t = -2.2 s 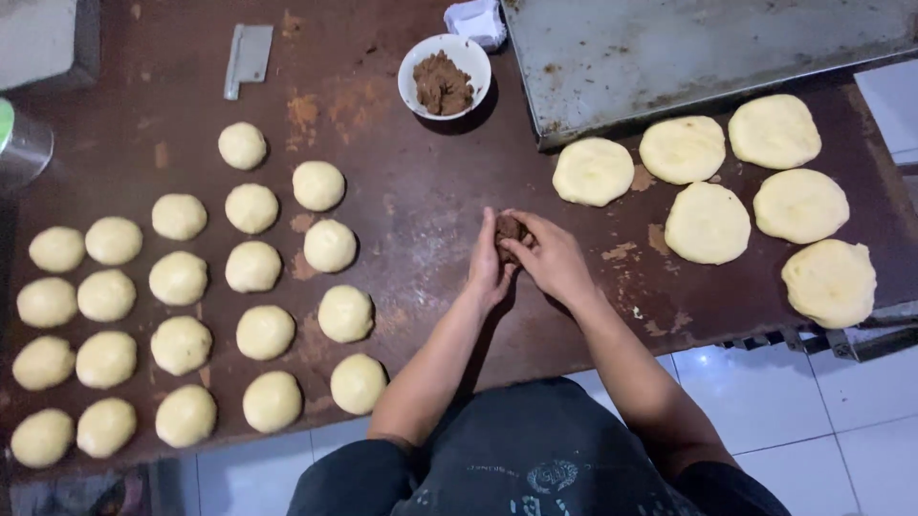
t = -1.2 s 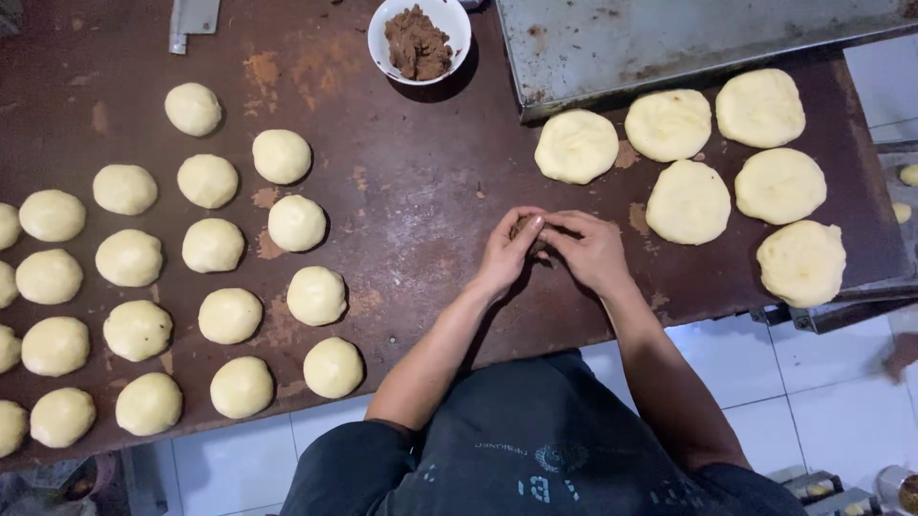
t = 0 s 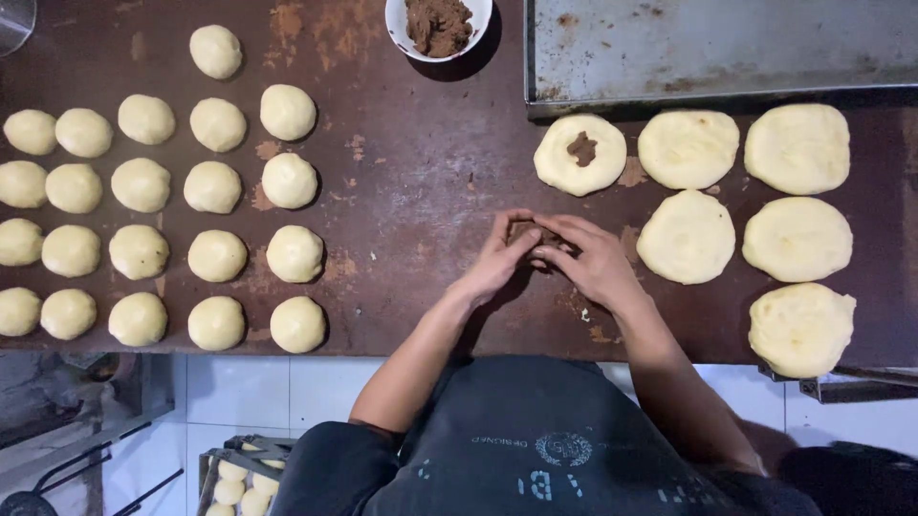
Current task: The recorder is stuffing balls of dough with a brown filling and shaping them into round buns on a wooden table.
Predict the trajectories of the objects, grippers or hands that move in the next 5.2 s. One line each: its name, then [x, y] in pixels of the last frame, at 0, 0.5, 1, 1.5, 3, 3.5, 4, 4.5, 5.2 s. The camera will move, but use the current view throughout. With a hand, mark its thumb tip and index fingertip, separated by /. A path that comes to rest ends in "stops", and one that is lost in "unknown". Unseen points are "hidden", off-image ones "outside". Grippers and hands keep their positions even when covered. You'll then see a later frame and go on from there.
lump of brown filling: [531, 239] [485, 243] [426, 238] [427, 229] [606, 258] [527, 245] [595, 258] [687, 224] [686, 196]
small piece of brown filling: hidden hidden [454, 165] [619, 125] [652, 129] stops
left hand: [533, 232]/[532, 214] [488, 233]/[493, 221] [405, 220]/[409, 214] [406, 215]/[419, 206] [614, 246]/[618, 235] [528, 250]/[525, 230] [590, 259]/[587, 231] [712, 213]/[716, 201] [722, 187]/[711, 168]
right hand: [540, 254]/[541, 218] [492, 241]/[488, 222] [450, 173]/[451, 152] [623, 131]/[625, 110] [650, 265]/[643, 249] [655, 229]/[662, 211] [611, 284]/[628, 245] [734, 235]/[737, 206] [799, 122]/[791, 115]

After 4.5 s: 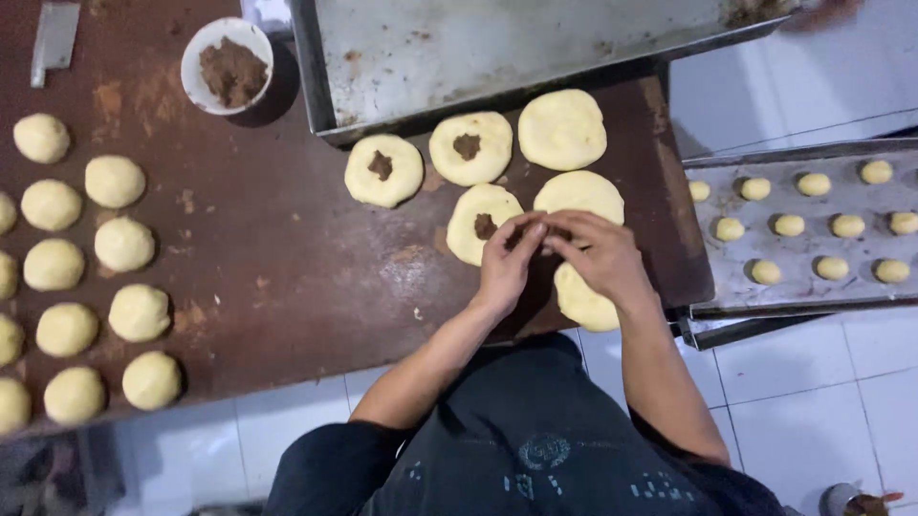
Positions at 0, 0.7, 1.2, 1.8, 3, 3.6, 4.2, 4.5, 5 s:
lump of brown filling: [534, 239] [537, 211] [552, 242] [557, 286] [608, 309] stops
small piece of brown filling: hidden [586, 129] [566, 150] stops
pinch of brown filling: hidden hidden hidden hidden hidden hidden [273, 104] [356, 137] [617, 293]
left hand: [538, 229]/[543, 216] [544, 204]/[537, 187] [563, 238]/[560, 226] [559, 283]/[565, 258] [500, 287]/[480, 267] [246, 363]/[218, 353] [247, 361]/[223, 350] [243, 349]/[226, 338] [449, 312]/[441, 281]
right hand: [549, 246]/[546, 221] [595, 139]/[588, 134] [576, 252]/[573, 220] [592, 238]/[581, 215] [611, 270]/[610, 259] [284, 122]/[281, 95] [275, 103]/[277, 92] [367, 136]/[361, 127] [625, 297]/[625, 283]

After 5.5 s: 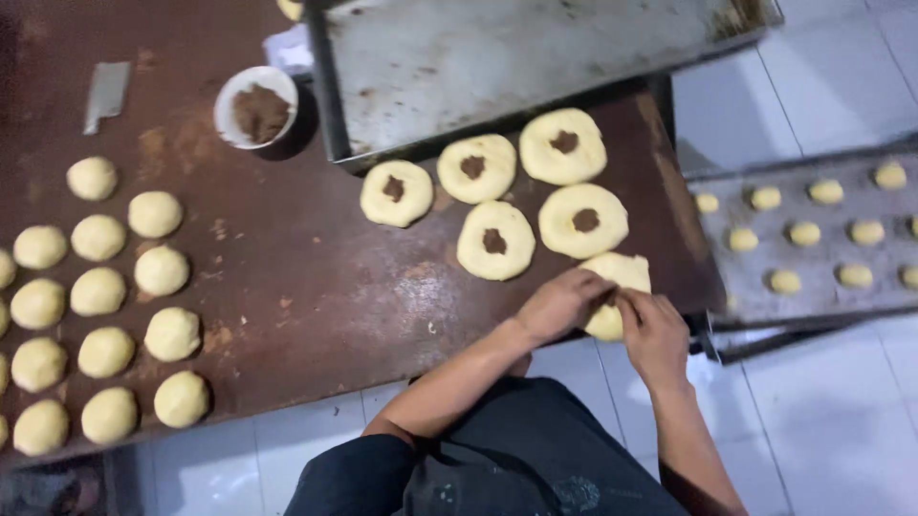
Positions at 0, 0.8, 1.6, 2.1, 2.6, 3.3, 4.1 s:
flattened dough round: [614, 291] [611, 294] [407, 316] [332, 328] [344, 322] [345, 329] [361, 333]
left hand: [593, 303]/[611, 283] [591, 324]/[603, 273] [400, 341]/[396, 318] [324, 370]/[303, 285] [332, 334]/[340, 320] [333, 311]/[366, 308] [345, 318]/[371, 306]
right hand: [620, 302]/[623, 293] [608, 328]/[622, 271] [408, 340]/[403, 311] [334, 355]/[332, 323] [336, 336]/[339, 315] [320, 347]/[322, 308] [343, 337]/[346, 289]

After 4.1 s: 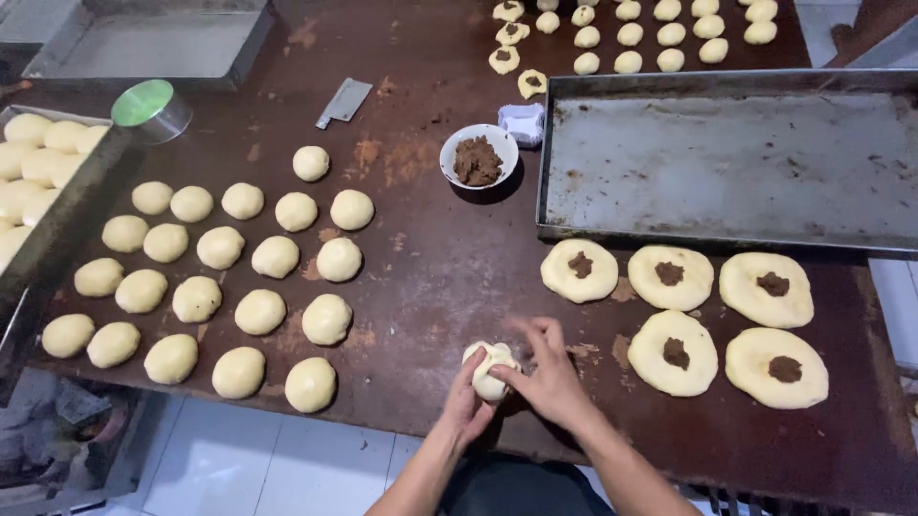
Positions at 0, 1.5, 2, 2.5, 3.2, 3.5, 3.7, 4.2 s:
flattened dough round: [491, 370] [444, 283] [449, 286] [443, 285] [444, 276] [440, 289] [428, 290] [430, 279]
left hand: [476, 349]/[497, 347] [437, 270]/[451, 268] [435, 262]/[465, 272] [444, 273]/[453, 259] [438, 261]/[453, 253] [427, 253]/[452, 263] [429, 254]/[445, 271] [418, 260]/[438, 249]
right hand: [495, 368]/[509, 326] [442, 277]/[450, 265] [436, 295]/[449, 265] [442, 287]/[468, 262] [444, 275]/[453, 268] [432, 302]/[436, 258] [422, 296]/[411, 269] [427, 277]/[434, 270]

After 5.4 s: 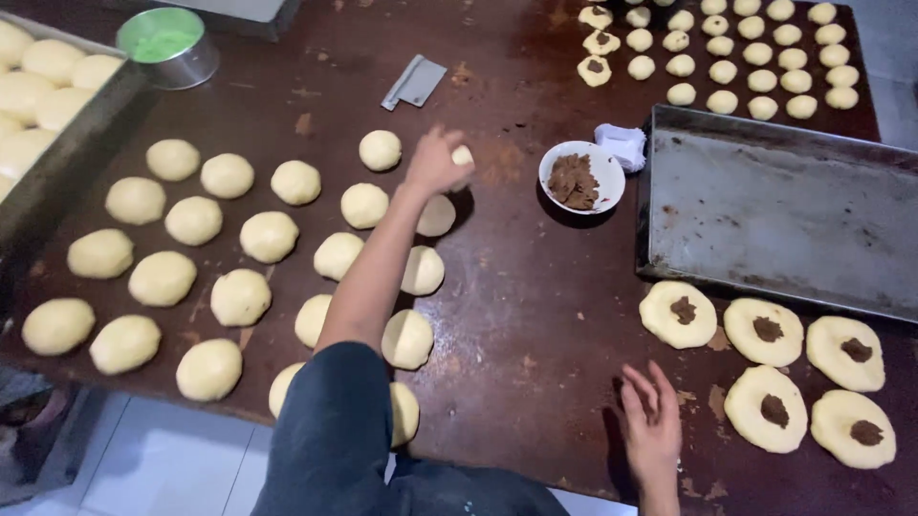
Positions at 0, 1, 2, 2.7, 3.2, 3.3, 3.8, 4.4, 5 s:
flattened dough round: [458, 161] [441, 149] [429, 157] stops
flattened dough round: [678, 314] [678, 314] [678, 314] [665, 303] [592, 388] [583, 396] [557, 380] [546, 379] [524, 380]
left hand: [470, 167]/[464, 136] [449, 107]/[443, 79] [630, 320]/[633, 269] [664, 324]/[677, 292] [595, 396]/[590, 388] [586, 399]/[581, 391] [516, 404]/[546, 329] [542, 381]/[549, 373] [520, 346]/[547, 370]
right hand: [628, 389]/[651, 365] [649, 407]/[651, 391] [669, 345]/[715, 320] [666, 330]/[692, 291] [602, 405]/[601, 394] [599, 404]/[601, 394] [548, 422]/[602, 367] [552, 389]/[555, 374] [517, 416]/[539, 376]

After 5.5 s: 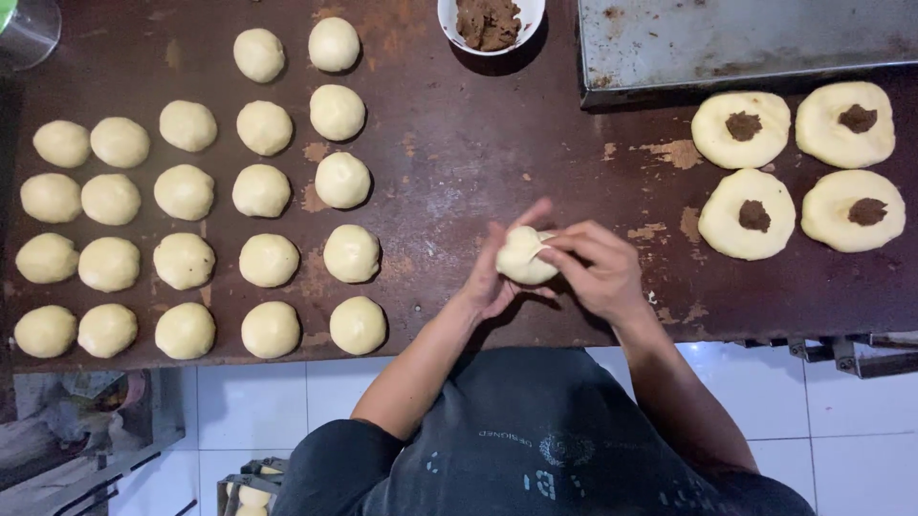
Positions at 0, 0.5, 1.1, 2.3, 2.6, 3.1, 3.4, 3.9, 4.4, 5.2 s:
flattened dough round: [526, 255] [531, 250] [555, 240] [581, 225] [578, 244] [465, 228] [278, 113] [224, 46] [234, 37] [213, 37]
left hand: [513, 227]/[550, 222] [515, 232]/[527, 225] [539, 217]/[560, 213] [567, 214]/[566, 191] [542, 222]/[566, 204] [443, 201]/[473, 190] [296, 115]/[275, 77] [257, 50]/[195, 2] [250, 47]/outside [263, 49]/[199, 21]
right hand: [543, 258]/[546, 245] [530, 254]/[551, 234] [555, 253]/[580, 207] [588, 233]/[601, 219] [591, 257]/[622, 202] [527, 214]/[535, 171] [576, 257]/[616, 228] [574, 279]/[606, 258] [557, 275]/[584, 258] [570, 242]/[596, 219]

